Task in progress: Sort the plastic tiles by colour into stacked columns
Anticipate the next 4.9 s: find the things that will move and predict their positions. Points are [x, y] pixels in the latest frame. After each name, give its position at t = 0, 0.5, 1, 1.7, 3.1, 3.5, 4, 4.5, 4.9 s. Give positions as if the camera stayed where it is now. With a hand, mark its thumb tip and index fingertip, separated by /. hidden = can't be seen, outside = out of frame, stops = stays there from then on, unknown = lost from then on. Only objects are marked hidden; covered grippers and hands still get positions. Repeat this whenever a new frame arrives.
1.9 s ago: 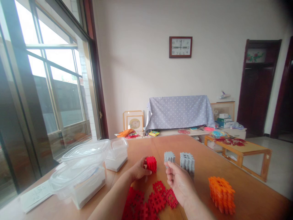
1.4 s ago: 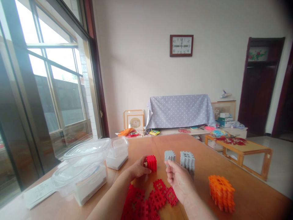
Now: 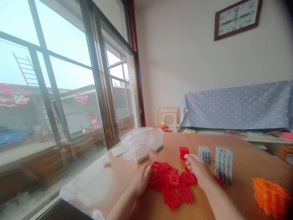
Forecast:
small red plastic tile: hidden hidden hidden [163, 158] [164, 157] [164, 158] [180, 147] stops
pile of red plastic tiles: [168, 181] [171, 180] [165, 176] stops
left hand: [151, 167]/[150, 164] [160, 166]/[158, 161] [157, 160]/[157, 156] [163, 157]/[162, 152] [163, 157]/[161, 154] [164, 157]/[161, 155] [157, 151]/[157, 152] stops
right hand: [185, 155]/[185, 160] [183, 154]/[183, 160] [181, 156]/[181, 161] [166, 161]/[166, 167] [168, 165]/[172, 161] [168, 165]/[171, 160] [182, 149]/[188, 149] [181, 148]/[186, 151] [182, 149]/[188, 152]

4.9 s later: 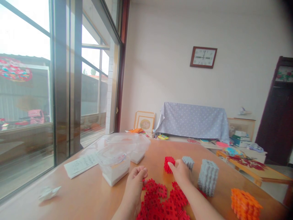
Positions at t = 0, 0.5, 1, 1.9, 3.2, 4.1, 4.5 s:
small red plastic tile: hidden hidden hidden [153, 176] [168, 160] stops
pile of red plastic tiles: [163, 203] [158, 218] [168, 206] stops
left hand: [148, 168]/[145, 170] [139, 165]/[137, 167] [136, 163]/[135, 166] [152, 174]/[150, 176] [150, 169]/[147, 174] stops
right hand: [170, 162]/[175, 165] [148, 189]/[147, 189] outside [162, 170]/[158, 173] [171, 163]/[171, 164] [174, 161]/[176, 161] [174, 161]/[175, 161]

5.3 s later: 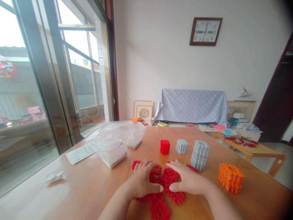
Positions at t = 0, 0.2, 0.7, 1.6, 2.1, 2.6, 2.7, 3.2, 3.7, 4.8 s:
left hand: [162, 192]/[158, 165] [162, 199]/[163, 176] [152, 176]/[154, 165] [144, 163]/[144, 157] [149, 162]/[150, 159] [149, 159]/[149, 159] [147, 158]/[148, 158] [148, 159]/[147, 158] [149, 179]/[148, 172] [147, 173]/[152, 166]
right hand: [172, 189]/[167, 164] [172, 192]/[165, 171] [176, 175]/[169, 165] [183, 162]/[177, 159] [184, 163]/[180, 161] [185, 164]/[182, 163] [185, 163]/[181, 161] [177, 159]/[173, 157] [172, 162]/[168, 163] [160, 182]/[157, 164]

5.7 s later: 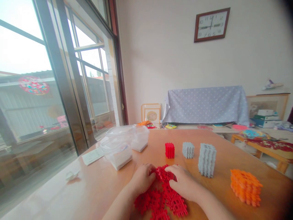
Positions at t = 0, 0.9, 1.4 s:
left hand: [154, 175]/[157, 175] [156, 167]/[155, 167] [154, 164]/[153, 163]
right hand: [174, 182]/[165, 172] [170, 172]/[165, 166] [167, 168]/[164, 164]

